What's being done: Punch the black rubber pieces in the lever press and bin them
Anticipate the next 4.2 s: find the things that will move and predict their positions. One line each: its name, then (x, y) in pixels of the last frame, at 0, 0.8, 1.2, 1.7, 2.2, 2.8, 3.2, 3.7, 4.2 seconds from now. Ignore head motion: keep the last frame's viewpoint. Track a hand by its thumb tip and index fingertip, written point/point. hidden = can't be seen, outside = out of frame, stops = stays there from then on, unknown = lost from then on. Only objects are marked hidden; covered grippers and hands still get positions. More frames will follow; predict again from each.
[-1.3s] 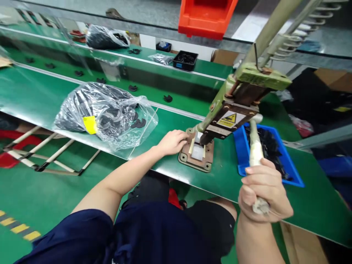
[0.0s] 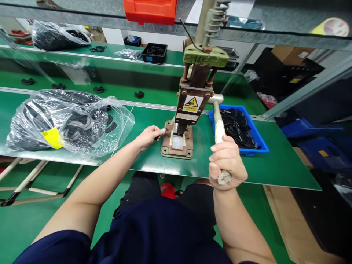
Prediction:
black rubber crescent: (158, 137) (173, 133) (174, 135) (174, 135) hidden hidden hidden hidden hidden
black rubber crescent: hidden hidden hidden hidden (123, 121) (120, 127) (150, 131) (169, 131) (171, 132)
left hand: (167, 131)/(158, 133) (179, 133)/(173, 133) (181, 134)/(178, 132) (177, 128)/(172, 133) (129, 125)/(127, 121) (123, 131)/(118, 129) (156, 133)/(147, 133) (174, 130)/(169, 132) (175, 131)/(170, 131)

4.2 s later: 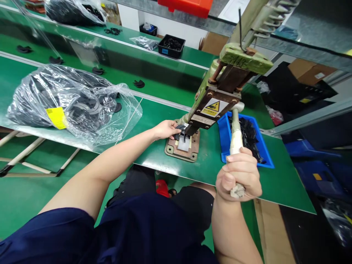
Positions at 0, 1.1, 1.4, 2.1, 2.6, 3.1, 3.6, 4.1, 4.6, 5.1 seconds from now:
tape-wrapped press lever: (237, 141) (236, 142) (236, 142) (236, 140) (266, 131) (325, 112) stops
thin black strip: (184, 136) (184, 136) (184, 136) (184, 136) (179, 137) (176, 158) (177, 166) (172, 164) (172, 155) (169, 94)
black rubber crescent: (179, 131) (183, 129) (182, 130) (177, 129) (162, 132) (129, 160) (138, 174) (161, 174) (165, 158) (169, 93)
left hand: (183, 132)/(178, 131) (185, 133)/(179, 131) (184, 134)/(178, 132) (183, 134)/(178, 133) (181, 132)/(173, 133) (178, 152)/(169, 153) (184, 159)/(174, 160) (176, 155)/(169, 155) (174, 151)/(170, 153) (169, 101)/(167, 101)

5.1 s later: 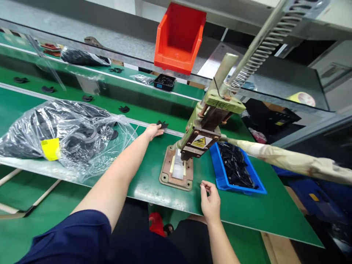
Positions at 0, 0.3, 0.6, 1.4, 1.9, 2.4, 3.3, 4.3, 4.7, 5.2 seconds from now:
thin black strip: (162, 125) (149, 121) stops
black rubber crescent: (162, 125) (149, 121) stops
pile of black rubber crescents: (85, 141) (85, 141) (85, 141) (96, 133) (107, 134) (130, 144) (128, 148) stops
left hand: (162, 129)/(160, 128) (163, 135)/(161, 135) (130, 146)/(130, 146) (116, 126)/(105, 119) (117, 129)/(106, 122) (127, 139)/(122, 132) (133, 150)/(130, 141) (144, 166)/(142, 154) (158, 170)/(157, 163) (154, 169)/(152, 164)
right hand: (202, 186)/(202, 183) (203, 186)/(202, 183) (201, 185)/(201, 182) (200, 185)/(200, 182) (199, 184)/(200, 182) (196, 199)/(196, 196) (177, 227)/(181, 222) (165, 237)/(169, 228) (168, 234)/(173, 225) (180, 237)/(182, 229)

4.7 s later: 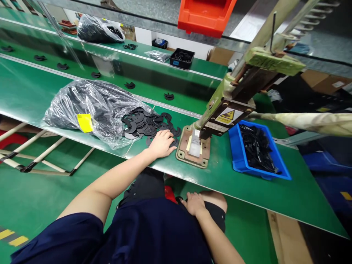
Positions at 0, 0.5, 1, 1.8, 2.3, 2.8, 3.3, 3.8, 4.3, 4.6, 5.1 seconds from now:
tape-wrapped press lever: (311, 122) (311, 122) (311, 122) (311, 122) (311, 122) (311, 122) outside (324, 148) (255, 153) stops
thin black strip: hidden hidden (256, 157) (202, 167) (195, 182) (197, 180) (193, 142) (198, 142) stops
black rubber crescent: (164, 138) (164, 138) (164, 138) (164, 138) (164, 138) (164, 138) (164, 138) (164, 138) (165, 139) (166, 140) (173, 140)
left hand: (176, 148)/(175, 142) (173, 147)/(170, 143) (172, 146)/(170, 143) (185, 162)/(185, 154) (195, 187)/(199, 180) (194, 179)/(191, 175) (192, 141)/(188, 137) (194, 142)/(195, 144) (182, 137)/(185, 135) (164, 141)/(165, 137) (173, 147)/(174, 139)
right hand: (183, 203)/(186, 197) (194, 206)/(196, 201) (253, 155)/(259, 155) (222, 177)/(223, 174) (199, 187)/(201, 184) (200, 185)/(200, 177) outside (348, 154)/(325, 164) (237, 181)/(240, 188) (238, 180)/(239, 186) (240, 181)/(240, 187)

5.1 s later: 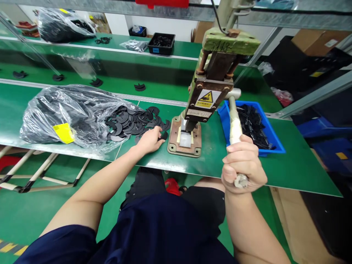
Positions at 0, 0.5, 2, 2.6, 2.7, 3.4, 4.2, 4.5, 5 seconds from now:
tape-wrapped press lever: (236, 131) (237, 131) (237, 132) (235, 131) (235, 131) (234, 130) (235, 130) (235, 130) (325, 85)
thin black strip: (185, 131) (185, 131) (185, 131) (185, 131) (185, 131) (185, 131) (185, 131) (185, 131) (181, 139)
black rubber crescent: (162, 134) (169, 130) hidden hidden hidden hidden hidden hidden hidden
black rubber crescent: hidden hidden hidden (155, 132) (158, 131) (177, 129) (178, 129) (178, 129) (168, 137)
left hand: (163, 141)/(163, 133) (171, 136)/(165, 135) (170, 128)/(169, 127) (155, 136)/(155, 133) (158, 135)/(158, 134) (181, 129)/(177, 130) (184, 132)/(178, 131) (185, 130)/(179, 132) (178, 136)/(171, 139)
right hand: (225, 166)/(227, 171) (226, 166)/(226, 170) (225, 165)/(226, 169) (226, 165)/(227, 169) (226, 165)/(227, 169) (225, 165)/(228, 169) (226, 163)/(231, 170) (228, 163)/(233, 170) (237, 125)/(266, 106)

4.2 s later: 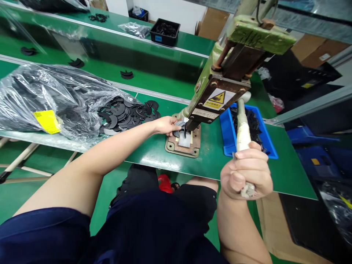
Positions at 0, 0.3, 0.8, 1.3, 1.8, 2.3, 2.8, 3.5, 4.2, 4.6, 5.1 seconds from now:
tape-wrapped press lever: (243, 136) (243, 137) outside stops
thin black strip: (185, 131) (185, 131) (181, 139) (187, 161) (184, 162) (188, 167) (167, 97) (169, 87) stops
black rubber crescent: (179, 128) (178, 128) (165, 138) (167, 168) (177, 169) (185, 174) (168, 97) (169, 87) stops
thin black strip: hidden hidden hidden hidden hidden hidden hidden hidden hidden (248, 142) (187, 173)
left hand: (184, 131)/(178, 129) (185, 129)/(179, 130) (179, 136)/(171, 138) (187, 158)/(177, 158) (182, 153)/(175, 152) (188, 159)/(180, 157) (168, 98)/(163, 101) (162, 151)/(162, 149) (166, 155)/(165, 154) (164, 154)/(164, 152) (182, 176)/(188, 169)
right hand: (233, 171)/(235, 177) (236, 172)/(237, 177) (251, 132)/(286, 115) (183, 159)/(184, 157) (187, 164)/(187, 160) (190, 166)/(189, 161) (208, 160)/(209, 155) (233, 147)/(232, 146) (238, 130)/(243, 130) (244, 140)/(242, 138) (188, 176)/(189, 171)

